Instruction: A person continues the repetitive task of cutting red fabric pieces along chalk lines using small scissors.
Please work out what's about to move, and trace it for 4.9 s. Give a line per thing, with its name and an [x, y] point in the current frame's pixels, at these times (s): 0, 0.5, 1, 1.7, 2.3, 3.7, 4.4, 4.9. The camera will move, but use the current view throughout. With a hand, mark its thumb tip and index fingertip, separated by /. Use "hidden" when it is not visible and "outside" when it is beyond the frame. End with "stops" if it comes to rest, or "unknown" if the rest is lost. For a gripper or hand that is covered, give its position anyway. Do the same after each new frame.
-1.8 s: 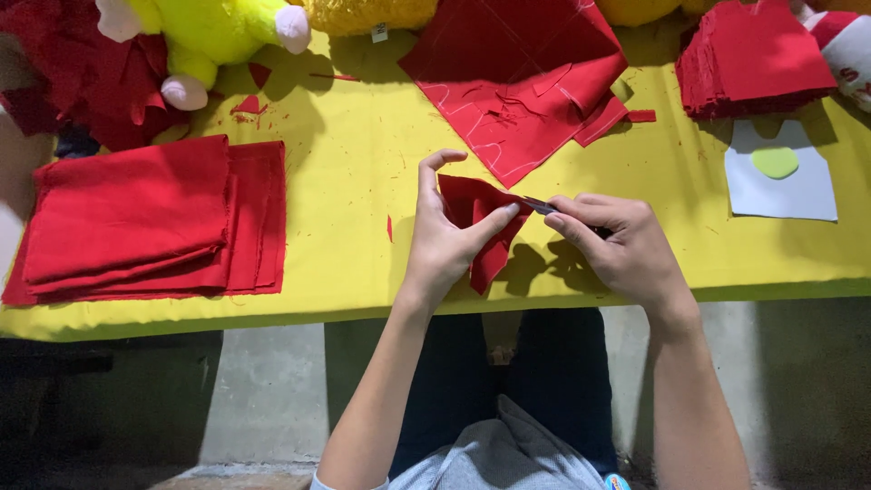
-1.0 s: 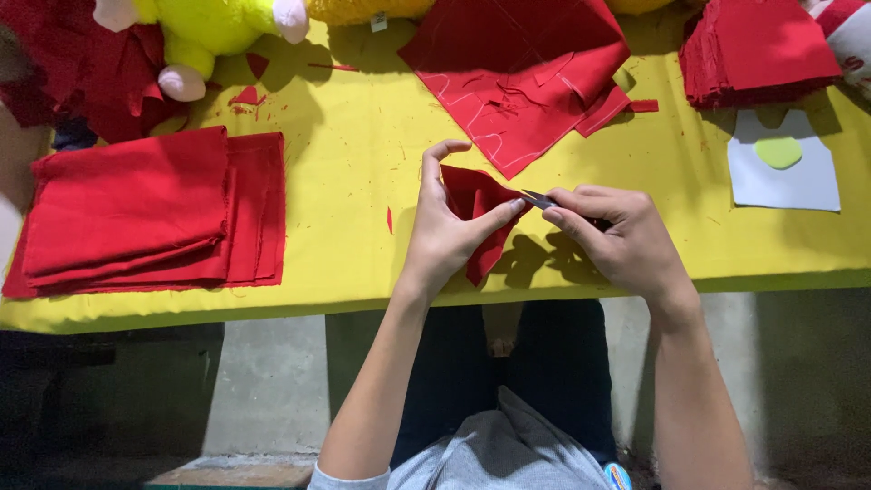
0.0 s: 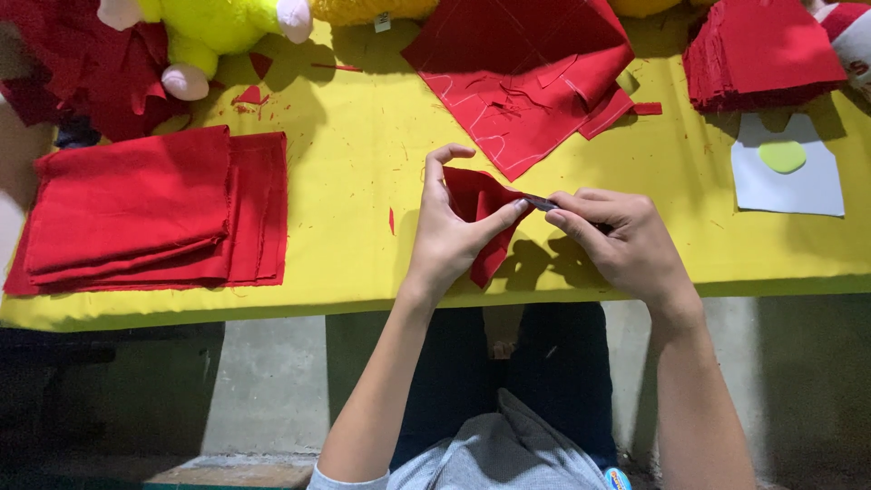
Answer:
small red shirt-shaped fabric piece: [489, 218] [488, 216] [488, 217] [490, 218] [496, 218] [502, 227] stops
left hand: [518, 211]/[469, 152] [522, 213]/[470, 152] [521, 218]/[474, 154] [523, 217]/[481, 146] [524, 207]/[484, 145] [532, 206]/[491, 139] [527, 204]/[492, 146] [527, 210]/[485, 147]

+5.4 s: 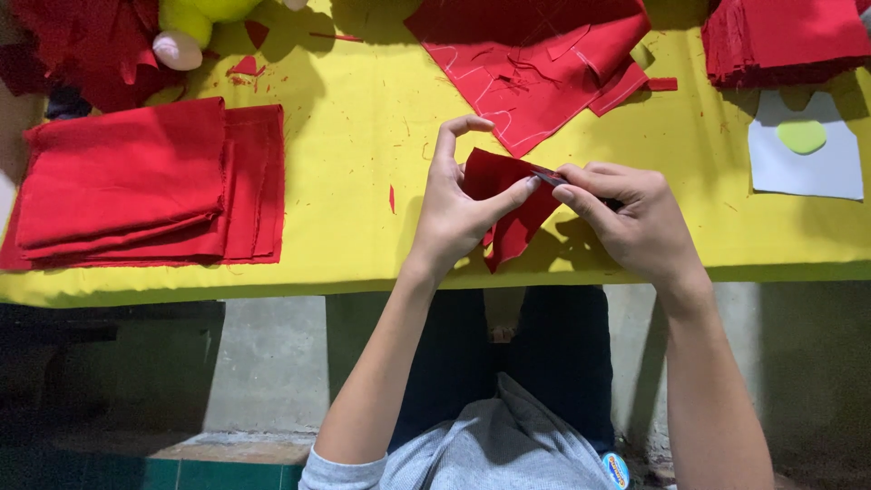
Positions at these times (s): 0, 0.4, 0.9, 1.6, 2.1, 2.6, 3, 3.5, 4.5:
small red shirt-shaped fabric piece: [509, 208] [511, 208] [514, 209] [522, 215] [525, 208] [530, 211] [533, 213] [533, 211] [539, 219]
left hand: [534, 192]/[489, 124] [534, 195]/[492, 124] [536, 196]/[496, 123] [541, 205]/[507, 123] [534, 175]/[528, 153] [541, 177]/[544, 169] [548, 178]/[550, 170] [546, 176]/[545, 167] [555, 183]/[556, 175]

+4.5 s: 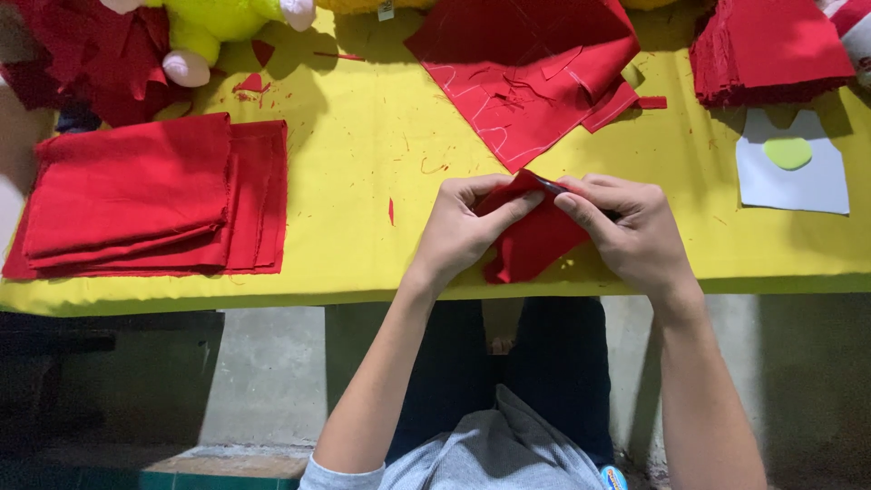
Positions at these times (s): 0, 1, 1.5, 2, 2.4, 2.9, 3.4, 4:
right hand: [558, 199]/[542, 181] [559, 197]/[543, 182] [560, 196]/[546, 182] [559, 195]/[549, 201] [559, 194]/[546, 198] [559, 197]/[547, 192] [562, 196]/[548, 191] [558, 195]/[548, 171]

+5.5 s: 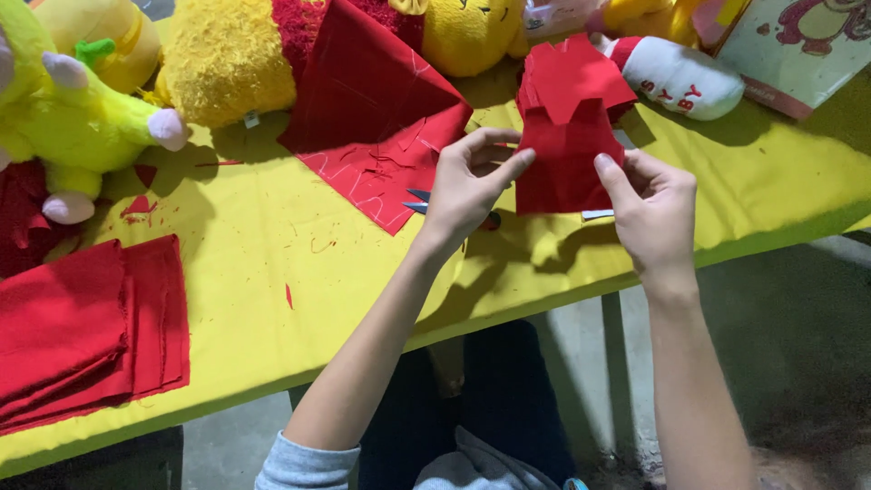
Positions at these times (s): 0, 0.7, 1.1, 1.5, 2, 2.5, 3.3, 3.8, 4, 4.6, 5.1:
small red shirt-shaped fabric piece: [568, 158] [572, 86] [577, 84] [568, 82] [590, 77] stops
small black thread snips: [452, 210] [452, 210] [452, 210] [452, 210] [452, 210] [452, 210] [435, 178] [433, 151] [430, 182] [420, 197] [475, 148]
large chalk-marked red fabric: [374, 120] [374, 120] [374, 120] [374, 120] [374, 120] [374, 120] [348, 122] [351, 155] [368, 165] [373, 162] [367, 160]
bunch of red fabric scraps: [384, 166] [384, 166] [384, 166] [384, 166] [384, 166] [384, 166] [384, 166] [384, 166] [384, 166] [384, 166] [435, 169]
left hand: [534, 157]/[521, 135] [545, 67]/[533, 50] [550, 68]/[549, 60] [550, 83]/[551, 73] [355, 152]/[328, 116] [334, 147]/[299, 112] [260, 113]/[269, 128] [303, 166]/[279, 190] [319, 200]/[312, 204] [333, 191]/[324, 160] [416, 185]/[421, 175]
right hand: [590, 156]/[582, 156] [609, 54]/[614, 61] [620, 51]/[616, 63] [572, 74]/[583, 78] [423, 189]/[441, 165] [400, 160]/[441, 158] [422, 171]/[432, 173] [390, 173]/[410, 152] [404, 207]/[407, 171] [403, 216]/[396, 181] [458, 160]/[451, 146]

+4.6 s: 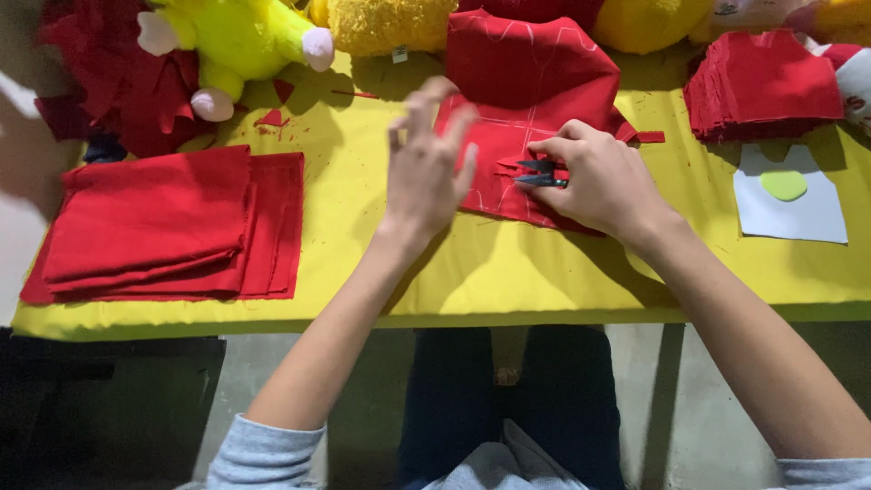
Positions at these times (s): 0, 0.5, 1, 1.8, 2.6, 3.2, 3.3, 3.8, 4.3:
small black thread snips: [548, 174] [620, 135] [626, 155] [641, 128] [675, 104] [639, 121] [626, 114] [598, 112] hidden
bunch of red fabric scraps: [514, 169] [585, 137] [617, 122] [621, 105] [632, 84] [602, 87] [600, 78] [543, 82] [360, 95]
left hand: [468, 147]/[471, 112] [549, 160]/[558, 150] [600, 174]/[604, 121] [585, 125]/[592, 87] [619, 144]/[621, 91] [587, 109]/[613, 107] [559, 88]/[596, 99] [552, 99]/[552, 84] [373, 112]/[374, 84]
right hand: [532, 188]/[533, 151] [603, 143]/[599, 127] [623, 164]/[625, 129] [613, 111]/[608, 100] [631, 94]/[642, 109] [579, 122]/[583, 112] [602, 111]/[595, 96] [549, 118]/[546, 94] [373, 90]/[378, 88]

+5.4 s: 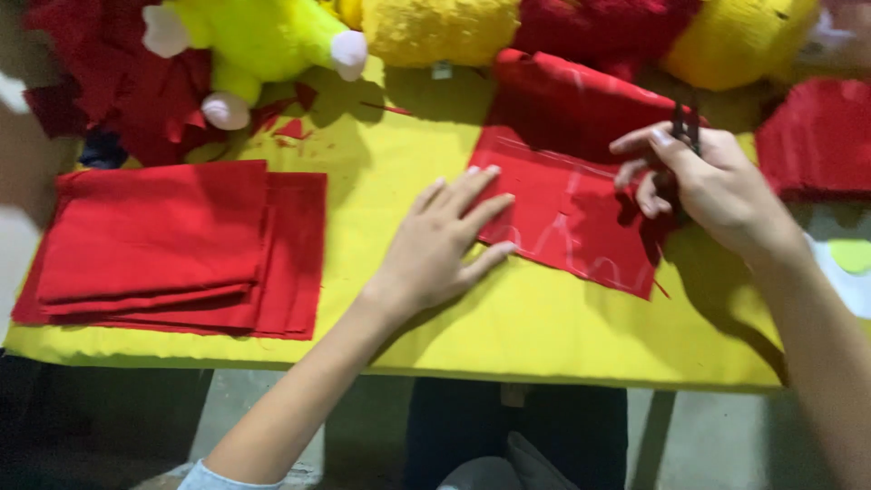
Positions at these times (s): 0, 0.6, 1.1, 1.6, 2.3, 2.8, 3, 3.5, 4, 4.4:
small black thread snips: [686, 140] [642, 141] [635, 180] [618, 173] [671, 148] [711, 107] [687, 110] [695, 121] [682, 119] [689, 129]
large chalk-marked red fabric: [578, 166] [578, 166] [578, 166] [578, 166] [569, 149] [607, 128] [602, 136] [568, 118] [559, 99] [560, 102]
left hand: [513, 249]/[511, 197] [576, 200]/[572, 198] [499, 190]/[501, 176] [514, 193]/[510, 183] [501, 107]/[492, 119] [505, 96]/[481, 98] [523, 96]/[488, 144] [496, 73]/[485, 72] [522, 98]/[393, 37] [494, 72]/[404, 13]
right hand: [652, 130]/[615, 152] [605, 150]/[598, 149] [588, 204]/[582, 182] [575, 172]/[573, 163] [633, 149]/[643, 163] [677, 123]/[665, 117] [647, 120]/[654, 114] [653, 104]/[660, 93] [620, 126]/[633, 125] [626, 134]/[613, 122]

